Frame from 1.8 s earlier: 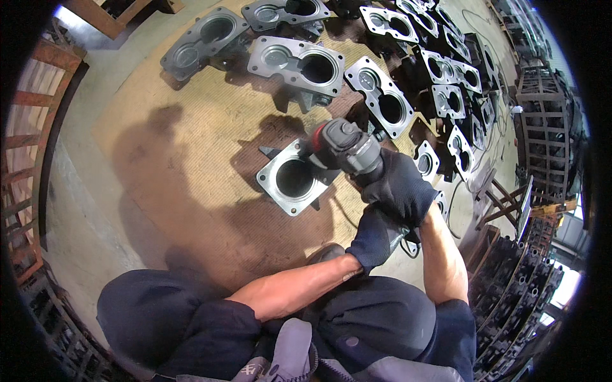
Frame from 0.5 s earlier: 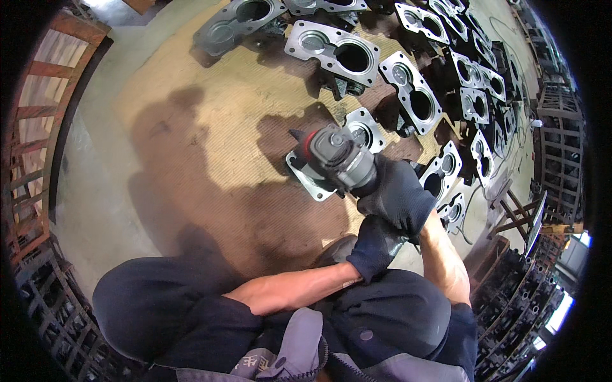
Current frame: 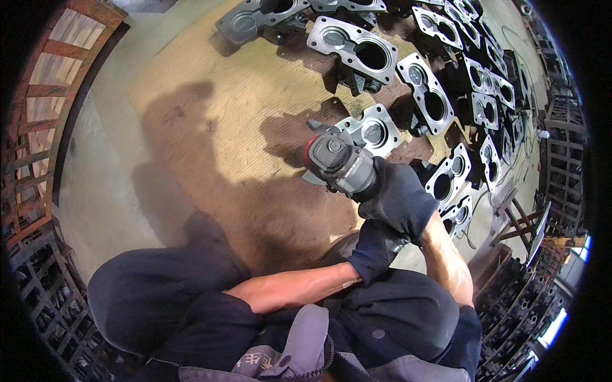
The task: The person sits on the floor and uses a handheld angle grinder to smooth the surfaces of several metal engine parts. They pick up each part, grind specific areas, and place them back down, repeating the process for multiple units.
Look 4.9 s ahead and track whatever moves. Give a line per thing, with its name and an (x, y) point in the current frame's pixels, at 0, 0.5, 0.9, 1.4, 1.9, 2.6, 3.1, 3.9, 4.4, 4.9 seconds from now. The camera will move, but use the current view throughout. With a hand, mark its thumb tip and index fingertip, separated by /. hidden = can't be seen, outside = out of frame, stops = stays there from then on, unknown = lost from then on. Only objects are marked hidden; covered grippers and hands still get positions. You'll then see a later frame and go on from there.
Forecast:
angle grinder with red wire brush: (356, 176) (359, 175) (356, 181) (413, 171) (419, 146) (416, 144) (378, 177) (454, 181) (473, 196) (486, 207)
metal engine casting with two bores: (353, 145) (353, 145) (353, 145) (353, 145) (353, 145) (353, 145) (353, 145) (373, 147) (345, 149) (397, 190)
left hand: (408, 232)/(407, 218) (409, 236)/(405, 222) (398, 243)/(398, 225) (424, 233)/(430, 213) (432, 216)/(434, 204) (436, 215)/(437, 198) (411, 243)/(412, 223) (375, 162)/(368, 132) (322, 147)/(314, 139) (378, 203)/(365, 192)
right hand: (367, 207)/(368, 174) (366, 208)/(370, 176) (367, 213)/(372, 184) (411, 198)/(417, 180) (410, 169)/(417, 155) (411, 172)/(417, 156) (380, 208)/(385, 184) (437, 201)/(443, 179) (454, 212)/(458, 202) (474, 220)/(472, 210)

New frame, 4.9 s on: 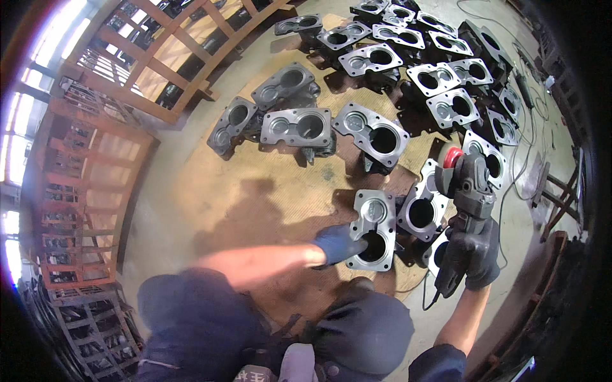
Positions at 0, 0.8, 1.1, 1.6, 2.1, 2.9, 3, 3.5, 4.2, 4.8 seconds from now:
angle grinder with red wire brush: (471, 210) (472, 163) (428, 157) (397, 140) (409, 131) (391, 119) (397, 119) (393, 113) (386, 127) (379, 134)
metal engine casting with two bores: (296, 127) (301, 128) (302, 134) (294, 137) (281, 144) stops
left hand: (363, 246)/(355, 239) (315, 151)/(313, 145) (303, 157)/(311, 152) (301, 159)/(302, 157) (287, 175)/(285, 171) (422, 163)/(424, 163) (425, 161)/(427, 162) (420, 152)/(422, 154) (417, 172)/(421, 168) (414, 169)/(415, 168)
right hand: (457, 231)/(456, 220) (452, 199)/(461, 172) (413, 188)/(422, 172) (393, 167)/(400, 153) (404, 150)/(409, 145) (389, 136)/(395, 129) (392, 135)/(398, 126) (389, 129)/(397, 123) (381, 144)/(390, 135) (379, 150)/(386, 140)

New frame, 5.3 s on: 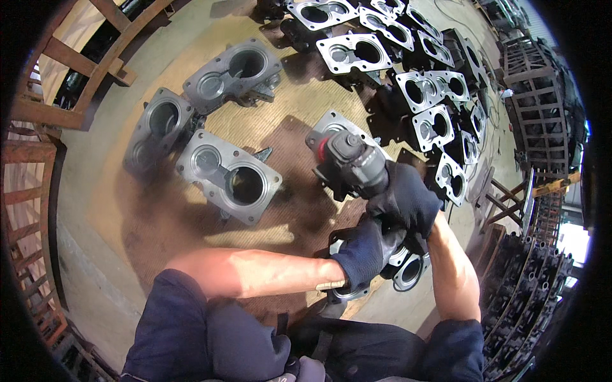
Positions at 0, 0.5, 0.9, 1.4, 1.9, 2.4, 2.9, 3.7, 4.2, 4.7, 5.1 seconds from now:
angle grinder with red wire brush: (368, 172) (369, 165) (356, 162) (382, 178) (374, 153) (388, 157) (391, 141) (322, 205) (281, 201) (254, 188) (239, 177)
left hand: (399, 233)/(396, 228) (403, 225)/(397, 219) (393, 220)/(391, 215) (405, 239)/(404, 238) (411, 207)/(411, 198) (419, 215)/(417, 212) (413, 196)/(412, 187) (369, 266)/(372, 252) (344, 257)/(350, 248) (320, 244)/(326, 229) (314, 241)/(319, 213)
right hand: (373, 207)/(373, 183) (371, 198)/(373, 173) (363, 195)/(366, 171) (381, 212)/(384, 189) (381, 187)/(380, 164) (393, 190)/(396, 169) (387, 170)/(390, 153) (320, 242)/(328, 214) (275, 239)/(286, 207) (251, 224)/(259, 192) (244, 213)/(249, 180)

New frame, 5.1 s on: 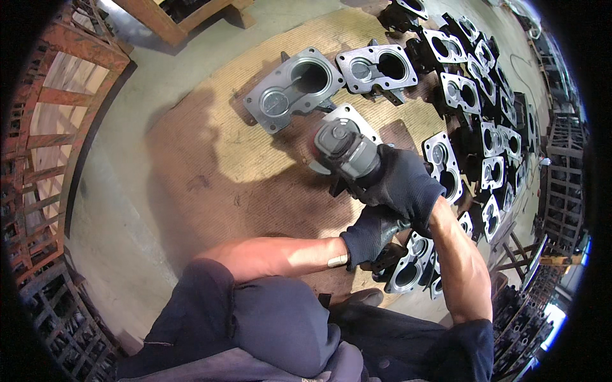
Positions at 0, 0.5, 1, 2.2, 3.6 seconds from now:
angle grinder with red wire brush: (360, 160) (377, 145) (396, 147) (398, 139) (391, 226)
left hand: (401, 233)/(409, 212) (414, 212)/(418, 197) (427, 218)/(433, 206) (419, 216)/(425, 209) (408, 283)/(412, 276)
right hand: (368, 194)/(374, 166) (378, 181)/(384, 156) (394, 173)/(399, 157) (400, 165)/(404, 149) (391, 255)/(400, 229)

